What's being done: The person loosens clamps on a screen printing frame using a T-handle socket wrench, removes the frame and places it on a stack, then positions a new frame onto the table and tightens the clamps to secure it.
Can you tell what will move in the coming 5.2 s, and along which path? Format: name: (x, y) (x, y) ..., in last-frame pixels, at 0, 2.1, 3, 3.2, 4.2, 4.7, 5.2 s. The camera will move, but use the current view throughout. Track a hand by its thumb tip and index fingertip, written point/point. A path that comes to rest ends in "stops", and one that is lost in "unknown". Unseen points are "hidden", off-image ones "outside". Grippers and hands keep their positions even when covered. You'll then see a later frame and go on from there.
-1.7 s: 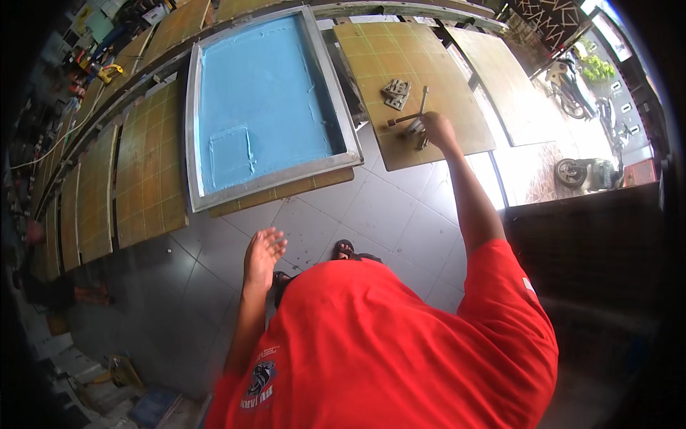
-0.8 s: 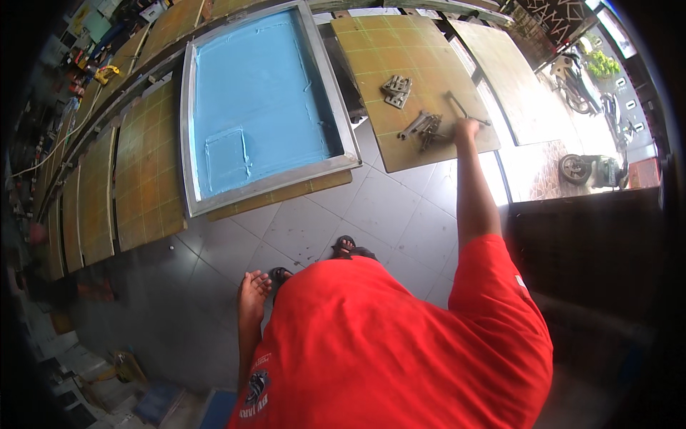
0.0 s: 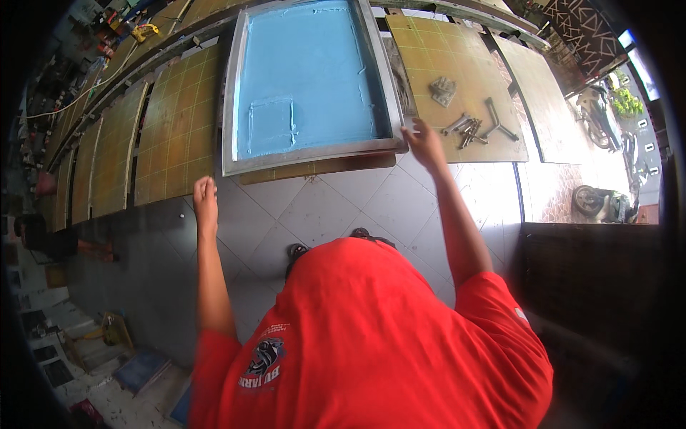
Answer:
aluminium screen printing frame with blue mesh: (309, 82) (167, 13) (217, 71) (228, 63) (317, 90) (308, 74) (301, 82)
slotted metal clamp bracket: hidden hidden (366, 183) (333, 188) (337, 191) (327, 162) (314, 163)
right hand: (404, 128)/(415, 121) (362, 70)/(358, 46) (516, 155)/(523, 111) (480, 121)/(466, 110) (406, 139)/(413, 139) (403, 102)/(402, 116) (419, 111)/(418, 119)

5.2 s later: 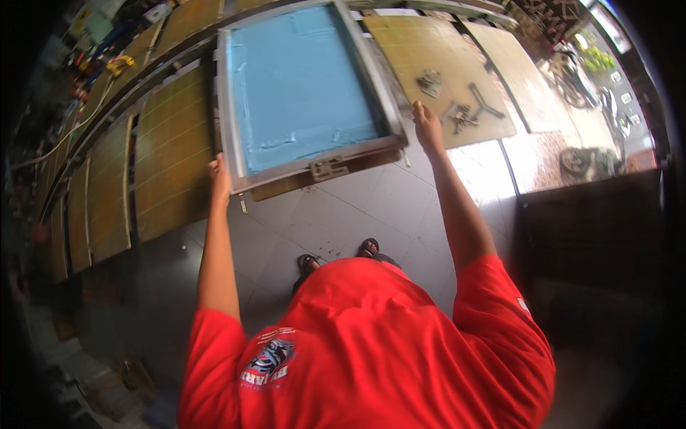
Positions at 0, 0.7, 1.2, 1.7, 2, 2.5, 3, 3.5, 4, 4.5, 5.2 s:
small steel spanner: (448, 112) (450, 121) (444, 119) (436, 85) (416, 174) (361, 187) (344, 171) (347, 172) (351, 170) (358, 147) (328, 178)
left hand: (223, 154)/(226, 160) (267, 325)/(270, 327) (295, 320)/(297, 321) (284, 325)/(287, 330) (274, 306)/(278, 311) (238, 263)/(240, 266) (246, 275)/(246, 275) (251, 185)/(236, 175) (249, 153)/(245, 161) stops
right hand: (420, 109)/(418, 117) (457, 122)/(452, 115) (447, 123)/(443, 118) (440, 89)/(440, 84) (416, 173)/(412, 177) (365, 187)/(355, 190) (345, 171)/(337, 177) (349, 169)/(339, 178) (353, 169)/(349, 182) (358, 138)/(369, 135) (328, 183)/(322, 183)

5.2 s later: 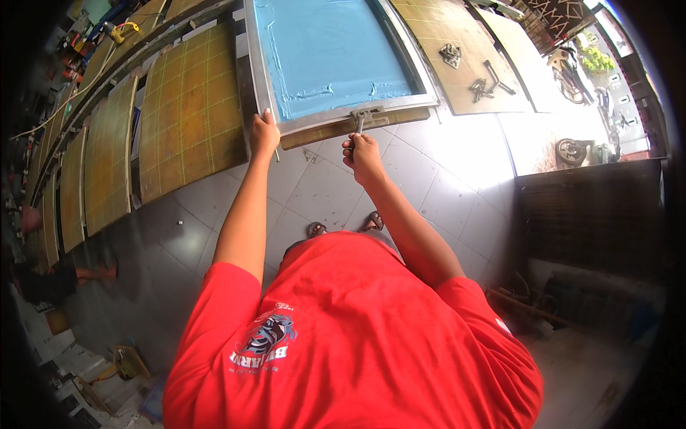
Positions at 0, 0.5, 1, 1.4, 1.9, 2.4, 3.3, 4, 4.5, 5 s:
small steel spanner: (359, 129) (354, 127) (359, 126) (375, 118) (351, 82) (356, 126) (386, 104) (358, 101) (373, 98) (373, 101)
right hand: (356, 136)/(349, 137) (348, 131)/(341, 131) (355, 129)/(347, 135) (378, 125)/(384, 136) (356, 100)/(356, 109) (356, 134)/(349, 140) (380, 119)/(389, 119) (370, 111)/(368, 106) (379, 113)/(379, 105) (382, 112)/(383, 107)

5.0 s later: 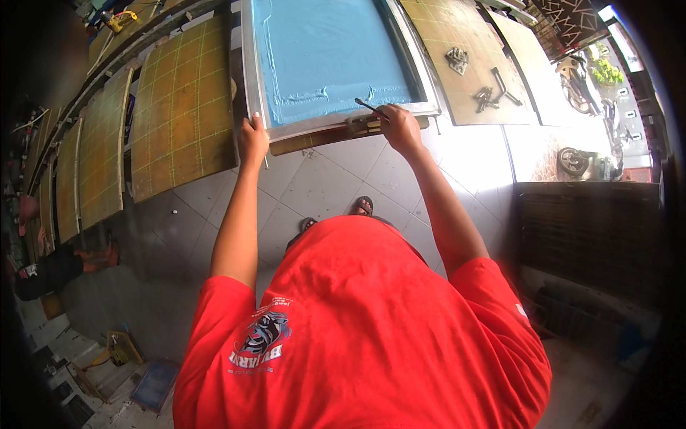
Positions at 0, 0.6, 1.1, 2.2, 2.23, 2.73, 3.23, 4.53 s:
small steel spanner: (370, 107) (371, 106) (358, 108) (375, 107) (376, 106) (376, 103) (396, 120) (461, 119)
slotted metal clamp bracket: (363, 125) (363, 125) (363, 125) (363, 125) (363, 125) (363, 125) (365, 125) (438, 118)
right hand: (379, 119)/(381, 114) (380, 120)/(378, 110) (360, 123)/(368, 118) (378, 118)/(382, 116) (379, 117)/(382, 116) (381, 120)/(380, 111) (385, 127)/(392, 131) (450, 118)/(447, 120)

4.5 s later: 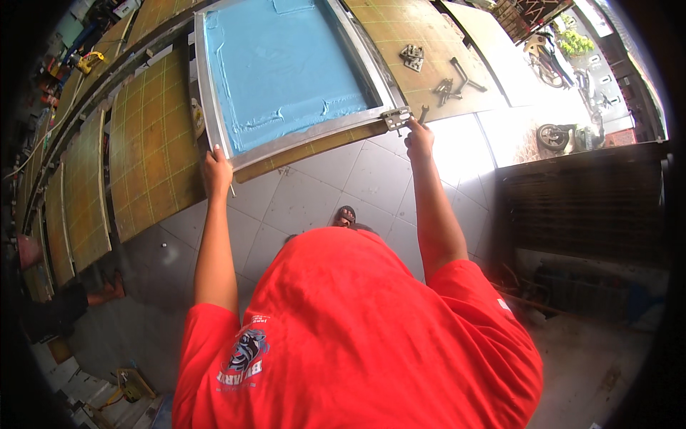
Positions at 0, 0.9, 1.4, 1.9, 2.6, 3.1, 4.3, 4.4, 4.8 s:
small steel spanner: (422, 116) (424, 115) (425, 121) (442, 93) (432, 45) (420, 95) (408, 119) stops
slotted metal clamp bracket: (398, 119) (395, 118) (404, 117) (425, 90) (414, 52) stops
right hand: (411, 117)/(409, 119) (412, 116)/(411, 116) (417, 117)/(416, 122) (436, 93)/(433, 99) (424, 46)/(428, 52) (427, 104)/(426, 99) (421, 116)/(418, 117) stops

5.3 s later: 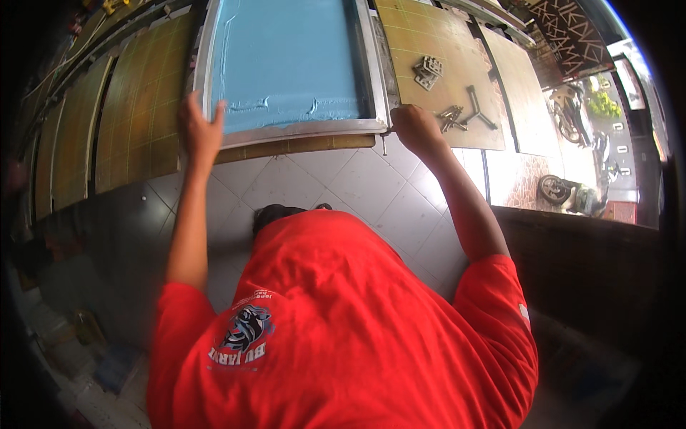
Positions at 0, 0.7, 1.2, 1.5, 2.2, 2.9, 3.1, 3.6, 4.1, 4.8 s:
small steel spanner: (390, 130) (401, 123) (410, 122) (413, 122) (403, 123) (405, 145) (405, 150) hidden hidden (390, 128)
left hand: (221, 101)/(200, 94) (393, 132)/(403, 120) (407, 128)/(403, 125) (407, 128)/(406, 126) (403, 110)/(388, 129) (422, 141)/(406, 148) (430, 156)/(410, 160) (431, 135)/(410, 148) (424, 133)/(406, 140) (417, 115)/(409, 130)
right hand: (401, 121)/(400, 125) (401, 127)/(408, 113) (414, 94)/(415, 87) (374, 55)/(389, 48) (365, 49)/(368, 61) (362, 47)/(363, 57) (366, 49)/(369, 59) (366, 48)/(368, 59) (392, 52)/(390, 55) (285, 159)/(291, 132)

